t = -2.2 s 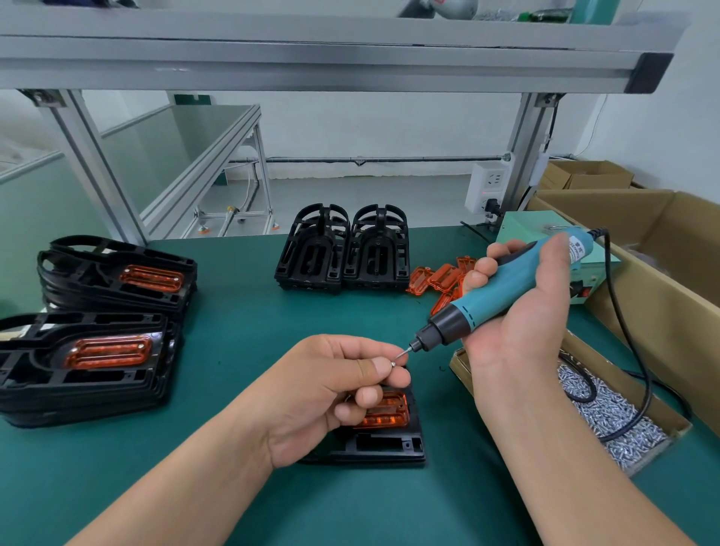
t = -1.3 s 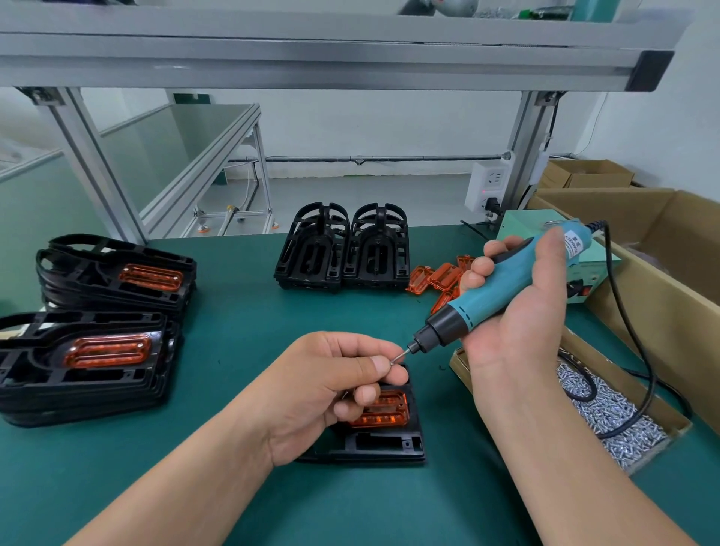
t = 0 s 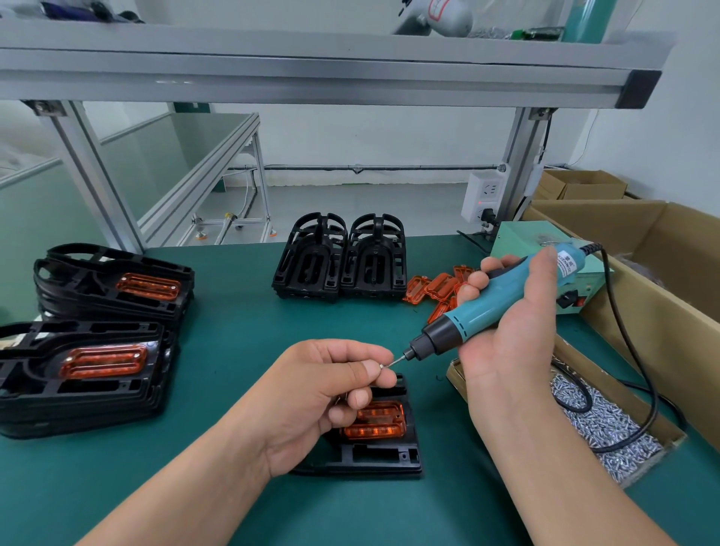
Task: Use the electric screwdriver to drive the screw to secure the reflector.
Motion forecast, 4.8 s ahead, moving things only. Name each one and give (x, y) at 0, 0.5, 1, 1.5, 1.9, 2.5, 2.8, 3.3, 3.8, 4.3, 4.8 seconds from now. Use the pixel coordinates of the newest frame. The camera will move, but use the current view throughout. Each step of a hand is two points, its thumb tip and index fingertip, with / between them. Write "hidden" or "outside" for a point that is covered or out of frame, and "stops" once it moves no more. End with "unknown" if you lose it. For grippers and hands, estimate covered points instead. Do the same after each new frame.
teal electric screwdriver: (496, 299) (493, 300) (487, 299) (483, 302) (484, 301) (475, 293) (466, 289) (436, 287) (427, 292) (438, 292) (476, 300)
black plastic base with orange reflector: (359, 437) (359, 437) (359, 437) (359, 437) (359, 437) (354, 432) (356, 434) (354, 434) (353, 433) (348, 438) (341, 442)
small silver screw: (382, 367) (385, 371) (386, 377) (391, 382) (388, 388) (401, 409) (400, 410) (399, 416) (398, 418) (396, 421) (395, 424)
left hand: (376, 374)/(390, 367) (376, 378)/(391, 367) (373, 382)/(386, 364) (381, 387)/(395, 371) (367, 357)/(370, 362) (377, 397)/(348, 369) (376, 398)/(346, 371) (374, 398)/(345, 371) (373, 397)/(344, 373) (371, 398)/(335, 379) (321, 348)/(340, 328)
right hand: (536, 249)/(501, 262) (532, 249)/(497, 263) (518, 245)/(487, 261) (512, 247)/(481, 264) (512, 240)/(485, 261) (479, 234)/(466, 257) (463, 235)/(451, 258) (414, 262)/(398, 264) (390, 273)/(391, 289) (421, 272)/(392, 262) (508, 245)/(476, 260)

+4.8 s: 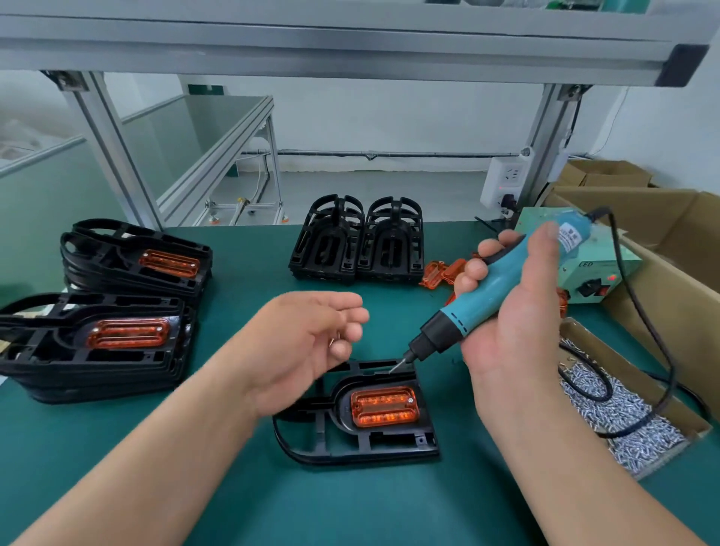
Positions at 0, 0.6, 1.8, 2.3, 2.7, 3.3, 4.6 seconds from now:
left hand: (339, 327)/(359, 308) (344, 315)/(355, 303) (385, 359)/(398, 356) (384, 364)/(395, 356) (386, 369)/(396, 357) (383, 375)/(393, 362) (381, 375)/(392, 364)
right hand: (536, 226)/(501, 242) (532, 231)/(499, 248) (553, 233)/(514, 245) (554, 240)/(514, 244) (550, 234)/(511, 248) (541, 233)/(505, 251) (526, 230)/(495, 247)

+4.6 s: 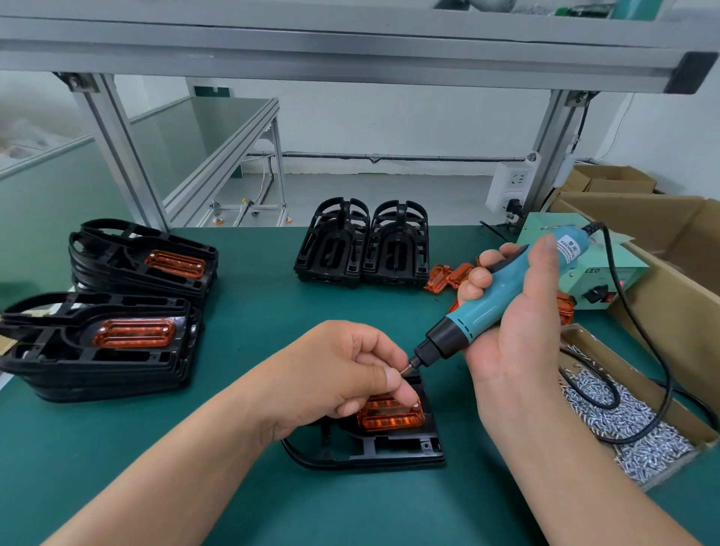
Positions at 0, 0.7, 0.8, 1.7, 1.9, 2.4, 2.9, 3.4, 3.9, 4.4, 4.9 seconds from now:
teal electric screwdriver: (502, 293) (467, 297) (463, 297) (415, 283) (398, 281) (398, 284) (405, 296) (488, 267) (481, 306) (482, 306) (474, 304)
black plastic base with orange reflector: (367, 426) (364, 419) (364, 420) (362, 422) (362, 423) (362, 423) (364, 423) (366, 417) (362, 421) (202, 343) (96, 315)
small silver screw: (401, 375) (364, 409) (361, 409) (347, 416) (347, 418) (347, 418) hidden hidden hidden hidden hidden
left hand: (387, 379)/(398, 368) (358, 376)/(343, 360) (357, 380)/(335, 372) (354, 380)/(328, 380) (352, 379)/(324, 380) (350, 377)/(320, 376) (352, 375)/(322, 370) (351, 372)/(330, 370) (346, 372)/(326, 374) (201, 288)/(191, 301) (78, 267)/(73, 283)
right hand: (535, 236)/(503, 252) (484, 242)/(455, 260) (479, 246)/(451, 262) (391, 272)/(372, 257) (368, 266)/(358, 255) (364, 270)/(359, 274) (385, 284)/(352, 266) (529, 216)/(478, 228) (520, 255)/(482, 268) (522, 255)/(481, 269) (502, 251)/(471, 267)

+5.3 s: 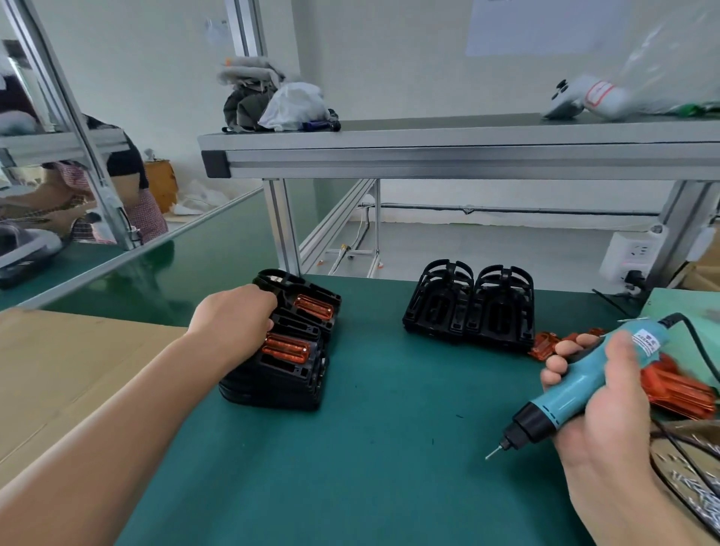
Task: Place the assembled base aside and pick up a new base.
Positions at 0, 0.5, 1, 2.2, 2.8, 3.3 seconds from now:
teal electric screwdriver: (587, 381) (583, 381) (578, 386) (574, 386) (579, 384) (586, 382)
black plastic base: (440, 297) (440, 297) (440, 297) (445, 312) (444, 347) (445, 417)
left hand: (266, 314)/(263, 316) (335, 303)/(326, 320) (415, 297)/(400, 303) (419, 312)/(405, 328) (449, 369)/(429, 379) (452, 445)/(462, 481)

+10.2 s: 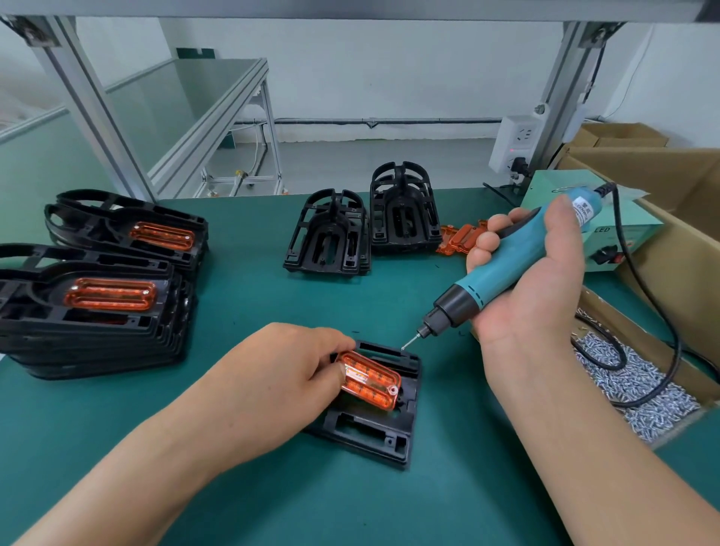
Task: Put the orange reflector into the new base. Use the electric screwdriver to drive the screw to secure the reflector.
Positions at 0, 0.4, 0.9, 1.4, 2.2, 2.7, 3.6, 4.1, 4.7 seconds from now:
teal electric screwdriver: (513, 259) (512, 258) (512, 258) (510, 258) (509, 258) (509, 258) (514, 256) (507, 257) (494, 261)
black plastic base: (347, 396) (354, 395) (360, 394) (351, 408) (339, 415) stops
orange reflector: (368, 379) (372, 385) (380, 396) (373, 406) stops
left hand: (340, 359)/(360, 342) (355, 354)/(368, 337) (369, 371)/(378, 338) (367, 384)/(351, 374) (301, 289)/(318, 287) (293, 295)/(306, 282) (362, 348)/(366, 354) (375, 367)/(400, 349) (377, 368)/(398, 349)
right hand: (547, 211)/(516, 228) (545, 206)/(512, 222) (549, 202)/(513, 221) (543, 201)/(511, 220) (539, 202)/(507, 221) (539, 202)/(507, 220) (557, 202)/(514, 215) (547, 197)/(507, 215) (528, 199)/(492, 215)

